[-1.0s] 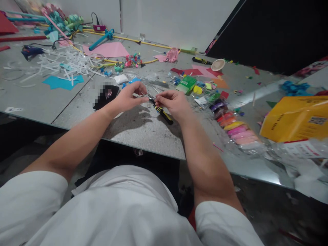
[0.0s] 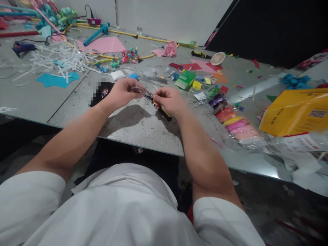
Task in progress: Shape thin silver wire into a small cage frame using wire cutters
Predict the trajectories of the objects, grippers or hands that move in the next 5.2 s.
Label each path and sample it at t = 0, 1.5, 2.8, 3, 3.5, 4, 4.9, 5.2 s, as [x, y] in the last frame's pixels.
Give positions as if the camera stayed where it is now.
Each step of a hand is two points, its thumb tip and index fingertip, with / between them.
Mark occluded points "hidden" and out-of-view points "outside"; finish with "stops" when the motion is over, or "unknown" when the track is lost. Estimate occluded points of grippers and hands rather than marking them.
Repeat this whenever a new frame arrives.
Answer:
left hand: [148, 95]/[142, 91] [145, 90]/[141, 85] [143, 96]/[138, 89] [143, 94]/[139, 87] [142, 91]/[139, 85] [145, 94]/[140, 84] [144, 101]/[142, 93] [144, 99]/[142, 92]
right hand: [143, 96]/[153, 98] [153, 92]/[151, 96] [149, 92]/[151, 97] [149, 91]/[151, 95] [150, 91]/[151, 95] [149, 94]/[151, 97] [140, 99]/[147, 105] [139, 99]/[147, 103]

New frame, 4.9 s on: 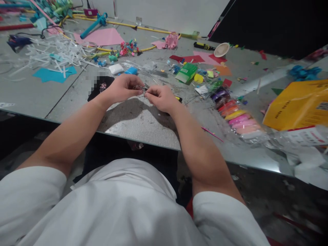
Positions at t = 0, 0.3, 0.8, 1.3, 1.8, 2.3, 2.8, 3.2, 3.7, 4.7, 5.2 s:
left hand: [143, 95]/[141, 87] [143, 94]/[141, 87] [142, 97]/[139, 91] [143, 95]/[138, 91] [144, 95]/[140, 84] [143, 81]/[139, 82] [143, 84]/[138, 84] [146, 81]/[138, 79] [146, 92]/[142, 88] stops
right hand: [139, 94]/[146, 99] [138, 94]/[147, 98] [138, 93]/[147, 97] [140, 95]/[145, 99] [141, 95]/[145, 98] [137, 88]/[147, 92] [139, 93]/[144, 96] [137, 94]/[146, 96] [134, 90]/[148, 93] [139, 99]/[143, 99] [134, 94]/[146, 96]

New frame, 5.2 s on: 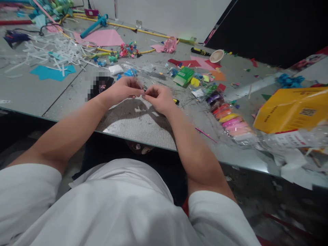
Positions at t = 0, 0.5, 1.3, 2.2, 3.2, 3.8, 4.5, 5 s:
small silver wire cage frame: [141, 88] [132, 79] [129, 68] [127, 67] [124, 65] [124, 63] [124, 64] [127, 66]
black and yellow wire cutters: [175, 101] [157, 99] [155, 84] [156, 85] [154, 86] [155, 87] stops
left hand: [145, 94]/[139, 88] [144, 84]/[139, 84] [134, 68]/[130, 74] [133, 69]/[127, 73] [130, 67]/[125, 70] [132, 66]/[125, 71] stops
right hand: [133, 95]/[145, 97] [159, 109]/[163, 100] [157, 96]/[156, 83] [156, 95]/[156, 83] [152, 93]/[153, 88] [154, 94]/[154, 88] [152, 93]/[156, 89] [154, 95]/[156, 87]

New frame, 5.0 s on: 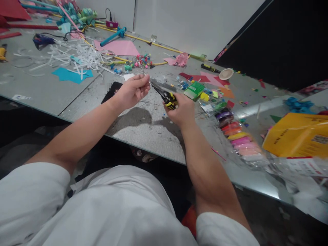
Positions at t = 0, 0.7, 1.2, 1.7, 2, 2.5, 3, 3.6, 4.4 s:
small silver wire cage frame: [143, 77] [146, 91] [143, 93] [142, 91] [143, 91] [144, 92] [145, 94] [147, 92] [146, 90]
black and yellow wire cutters: [168, 98] [170, 99] [169, 99] [168, 100] [167, 102] [169, 101] [169, 98] [173, 105] [176, 109]
left hand: [148, 75]/[143, 80] [151, 83]/[149, 84] [153, 84]/[143, 90] [152, 84]/[141, 89] [153, 83]/[144, 90] [153, 83]/[146, 88] [154, 84]/[146, 91] [154, 90]/[147, 95] [160, 97]/[149, 95]
right hand: [164, 105]/[167, 97] [168, 105]/[169, 93] [169, 103]/[169, 94] [169, 106]/[169, 99] [164, 109]/[166, 101] [166, 107]/[168, 96] [166, 105]/[168, 94] [167, 109]/[177, 106] [159, 102]/[159, 104]

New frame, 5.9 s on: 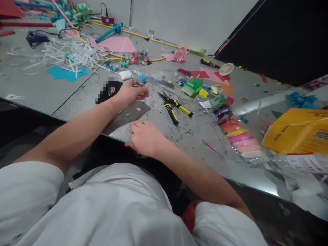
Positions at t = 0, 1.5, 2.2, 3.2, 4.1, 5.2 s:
small silver wire cage frame: [138, 84] [143, 89] [145, 90] [141, 86] [141, 88] [143, 89]
short thin silver wire strand: hidden [158, 103] [156, 101] [153, 97] [155, 96] [161, 91]
left hand: [152, 87]/[142, 86] [156, 98]/[148, 91] [153, 105]/[150, 94] [153, 97]/[148, 92] [154, 96]/[148, 91] [148, 101]/[152, 88]
right hand: [126, 141]/[133, 140] [154, 97]/[167, 99] [150, 95]/[162, 98] [151, 101]/[149, 93] [155, 96]/[152, 98] [161, 92]/[161, 93]

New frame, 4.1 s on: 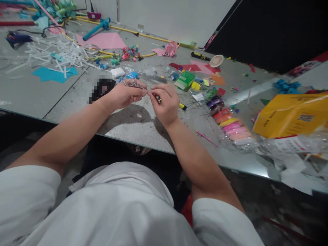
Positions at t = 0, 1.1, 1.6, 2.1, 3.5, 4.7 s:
short thin silver wire strand: [148, 92] [154, 87] [151, 88] [153, 86] [153, 90] [152, 92]
left hand: [147, 92]/[141, 88] [141, 97]/[144, 84] [143, 75]/[137, 83] [143, 87]/[138, 89] [143, 91]/[141, 86] [142, 92]/[139, 90]
right hand: [148, 92]/[146, 95] [154, 88]/[154, 89] [158, 88]/[156, 89] [158, 88]/[156, 90] [153, 89]/[154, 94] [151, 90]/[157, 94]

